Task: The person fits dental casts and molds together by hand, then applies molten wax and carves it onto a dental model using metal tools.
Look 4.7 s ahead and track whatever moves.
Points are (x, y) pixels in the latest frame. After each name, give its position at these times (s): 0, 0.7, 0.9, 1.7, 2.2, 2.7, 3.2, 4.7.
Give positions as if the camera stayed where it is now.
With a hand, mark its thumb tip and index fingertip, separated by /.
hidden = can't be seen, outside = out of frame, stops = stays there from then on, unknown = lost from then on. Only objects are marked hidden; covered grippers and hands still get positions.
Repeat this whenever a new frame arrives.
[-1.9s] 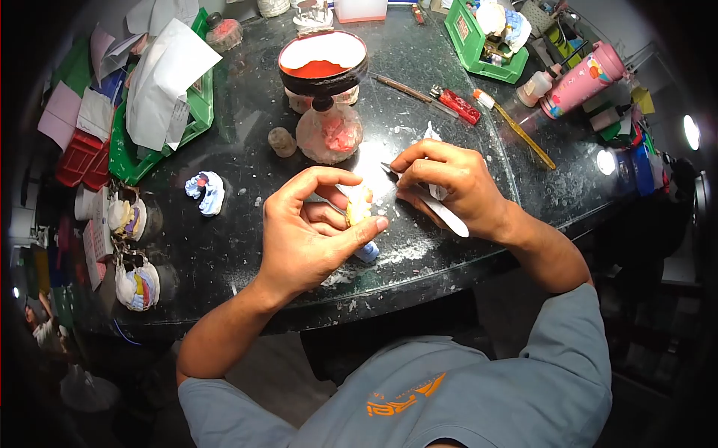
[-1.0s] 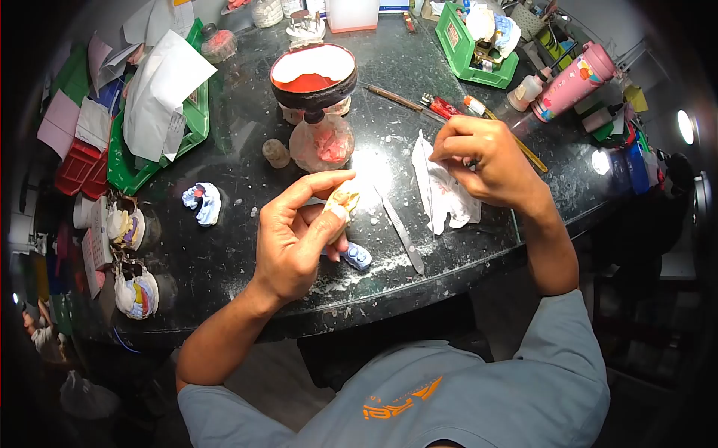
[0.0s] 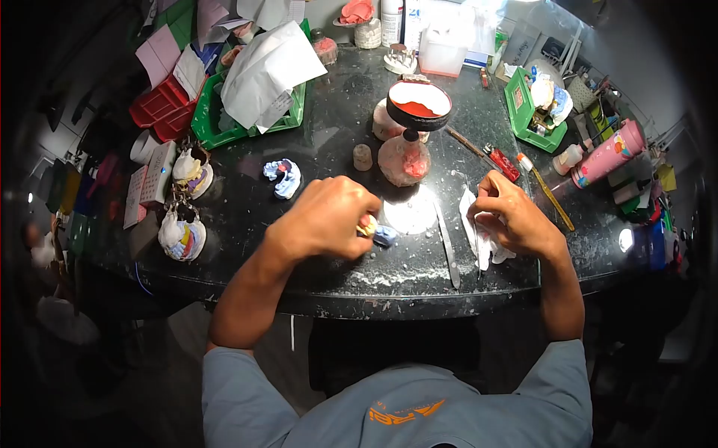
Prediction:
small yellow dental cast: (367, 226) (345, 179) (349, 173) (371, 185) (387, 190) (399, 191) (400, 191) (395, 175)
thin metal wax carver: (476, 237) (516, 195) (522, 211) (506, 129) (504, 107) (513, 115) (519, 138) (489, 153)
left hand: (364, 234)/(362, 219) (371, 198)/(368, 173) (377, 183)/(367, 157) (374, 186)/(374, 169) (399, 197)/(414, 167) (389, 208)/(418, 173) (373, 180)/(413, 179) (398, 205)/(401, 157)
right hand: (482, 226)/(479, 219) (498, 193)/(502, 179) (493, 185)/(495, 185) (528, 118)/(504, 124) (473, 100)/(474, 102) (488, 105)/(487, 109) (497, 124)/(502, 125) (475, 133)/(481, 143)

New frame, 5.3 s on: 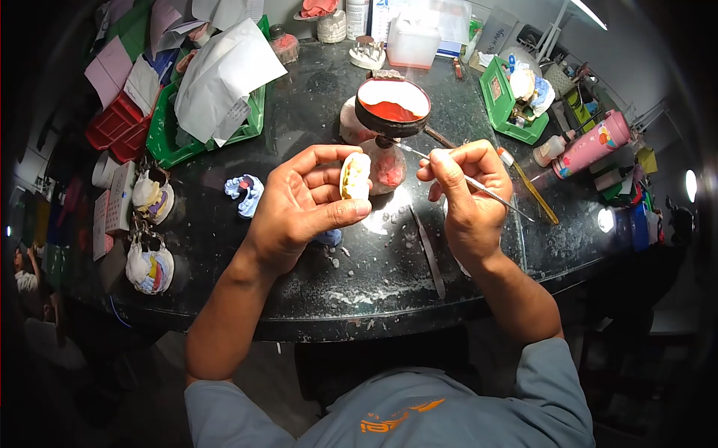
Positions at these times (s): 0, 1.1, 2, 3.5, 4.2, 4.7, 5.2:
small yellow dental cast: (356, 178) (362, 186) (364, 189) (361, 190) (359, 180) (338, 163) (321, 151)
thin metal wax carver: (462, 177) (456, 195) (449, 205) (464, 192) (487, 174) (464, 154) (441, 185)
left hand: (361, 209)/(359, 154) (370, 217)/(367, 161) (372, 224)/(368, 163) (325, 183)/(367, 173) (346, 194)/(362, 162) (329, 176)/(341, 143) (312, 168)/(322, 132)
right hand: (435, 154)/(446, 162) (430, 180)/(443, 184) (414, 196)/(428, 199) (430, 175)/(445, 169) (464, 150)/(479, 156) (428, 143)/(429, 136) (431, 172)/(423, 158)

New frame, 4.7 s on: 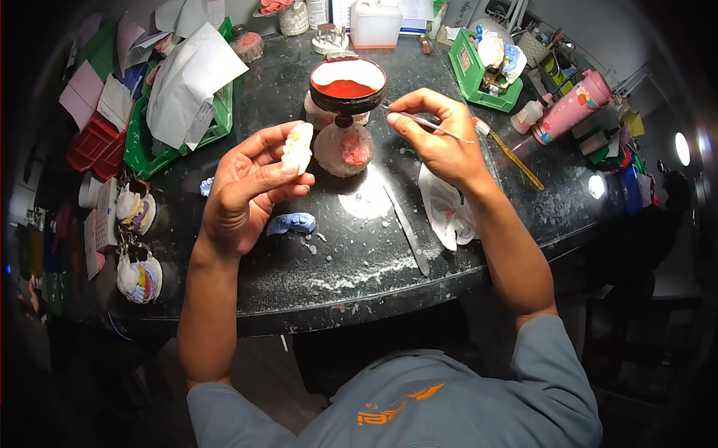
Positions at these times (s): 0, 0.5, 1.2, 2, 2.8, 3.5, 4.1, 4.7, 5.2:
small yellow dental cast: (297, 148) (280, 138) (293, 152) (302, 162) (323, 178) (327, 182) (328, 182) (312, 173) (285, 156)
thin metal wax carver: (429, 124) (411, 159) (395, 168) stops
wooden-handled wax knife: (394, 109) (394, 109) (412, 115) (463, 96) (437, 77) (436, 70) (447, 76) (462, 78) (417, 148)
left hand: (287, 161)/(300, 128) (270, 156)/(282, 121) (292, 172)/(298, 130) (299, 182)/(309, 137) (320, 203)/(332, 152) (325, 208)/(336, 155) (327, 210)/(338, 156) (315, 194)/(319, 150) (287, 175)/(290, 132)
right hand: (391, 118)/(392, 111) (400, 148)/(389, 134) (414, 120)/(416, 111) (442, 90)/(462, 74) (448, 75)/(446, 80) (458, 55)/(450, 75) (474, 65)/(453, 77) (485, 75)/(460, 69) (352, 181)/(392, 131)

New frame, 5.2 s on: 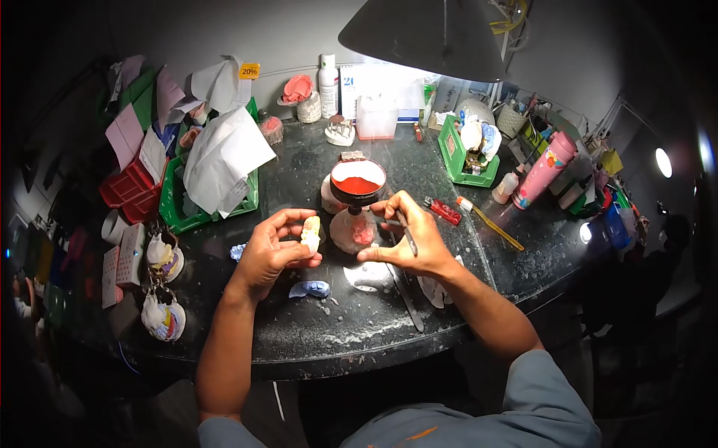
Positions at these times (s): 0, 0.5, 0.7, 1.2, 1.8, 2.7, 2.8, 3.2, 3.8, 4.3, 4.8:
small yellow dental cast: (311, 234) (306, 230) (298, 227) (294, 226) (276, 218) (280, 225) (281, 225) (282, 227) (294, 249) (319, 272) (326, 286)
wooden-handled wax knife: (406, 232) (399, 234) (400, 238) (399, 238) (396, 234) (442, 172) (445, 166) (427, 160) (422, 214) (410, 226) (387, 270)
wax-stained glass spirit lamp: (353, 230) (354, 230) (354, 236) (352, 243) (347, 244) stops
left hand: (314, 249)/(313, 215) (306, 246)/(308, 212) (298, 242)/(300, 207) (292, 243)/(296, 206) (275, 235)/(278, 197) (276, 242)/(284, 205) (277, 244)/(286, 207) (279, 245)/(287, 205) (296, 278)/(303, 228) (319, 304)/(324, 250) (323, 317)/(334, 265)
right hand: (361, 255)/(391, 216) (354, 250)/(385, 218) (355, 257)/(386, 223) (357, 268)/(381, 226) (361, 261)/(381, 228) (429, 174)/(433, 163) (427, 168)/(429, 163) (408, 157)/(412, 162) (409, 209)/(411, 209) (404, 225)/(409, 220) (369, 281)/(385, 258)

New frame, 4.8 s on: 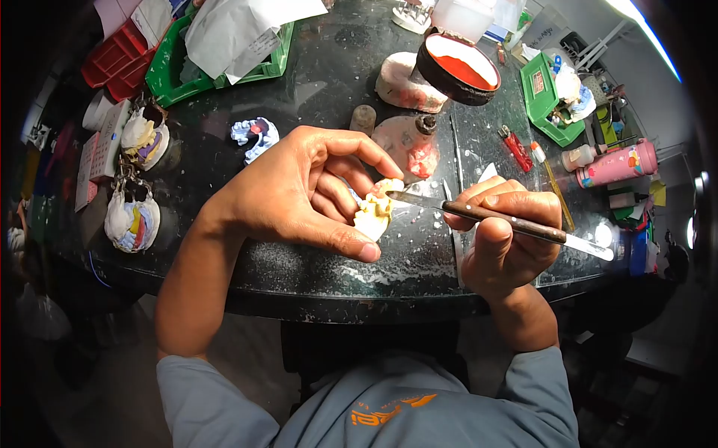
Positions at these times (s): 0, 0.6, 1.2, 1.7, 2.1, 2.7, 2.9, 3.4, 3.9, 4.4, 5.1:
small yellow dental cast: (377, 209) (371, 211) (370, 210) (380, 206) (378, 200) (374, 203) (374, 203) (374, 204) (379, 204) (373, 189) (373, 184)
wooden-handled wax knife: (501, 222) (493, 235) (492, 233) (529, 183) (514, 214) (495, 230) (492, 232) (495, 229) (503, 224) (532, 182) (490, 225)
left hand: (365, 261)/(392, 177) (366, 269)/(387, 185) (367, 267)/(386, 187) (359, 254)/(393, 176) (366, 251)/(394, 168) (368, 255)/(390, 176) (368, 255)/(390, 176) (367, 256)/(391, 179) (368, 253)/(394, 172) (364, 241)/(386, 159) (370, 224)/(382, 151)
right hand: (472, 232)/(496, 198) (458, 261)/(483, 209) (461, 264)/(488, 208) (521, 179)/(534, 163) (484, 218)/(512, 191) (461, 247)/(489, 201) (453, 253)/(487, 205) (444, 240)/(488, 202) (470, 228)/(497, 200) (516, 173)/(527, 161) (445, 215)/(481, 203)

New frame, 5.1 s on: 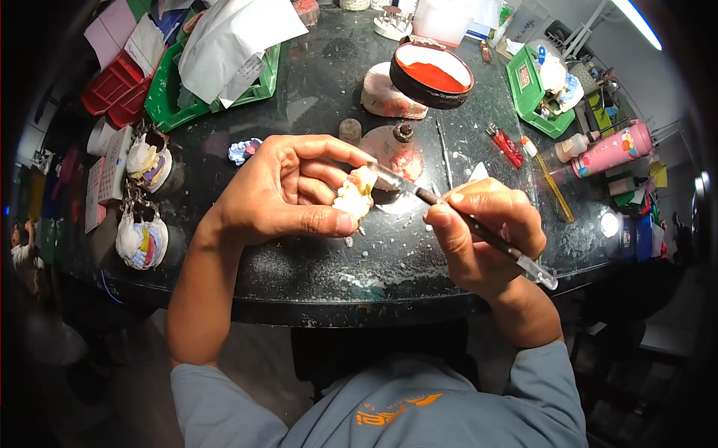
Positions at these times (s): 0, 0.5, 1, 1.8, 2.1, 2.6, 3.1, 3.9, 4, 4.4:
wooden-handled wax knife: (467, 223) (462, 224) (459, 225) (462, 228) (461, 228) (459, 230) (458, 228) (512, 180) (527, 160) (551, 156)

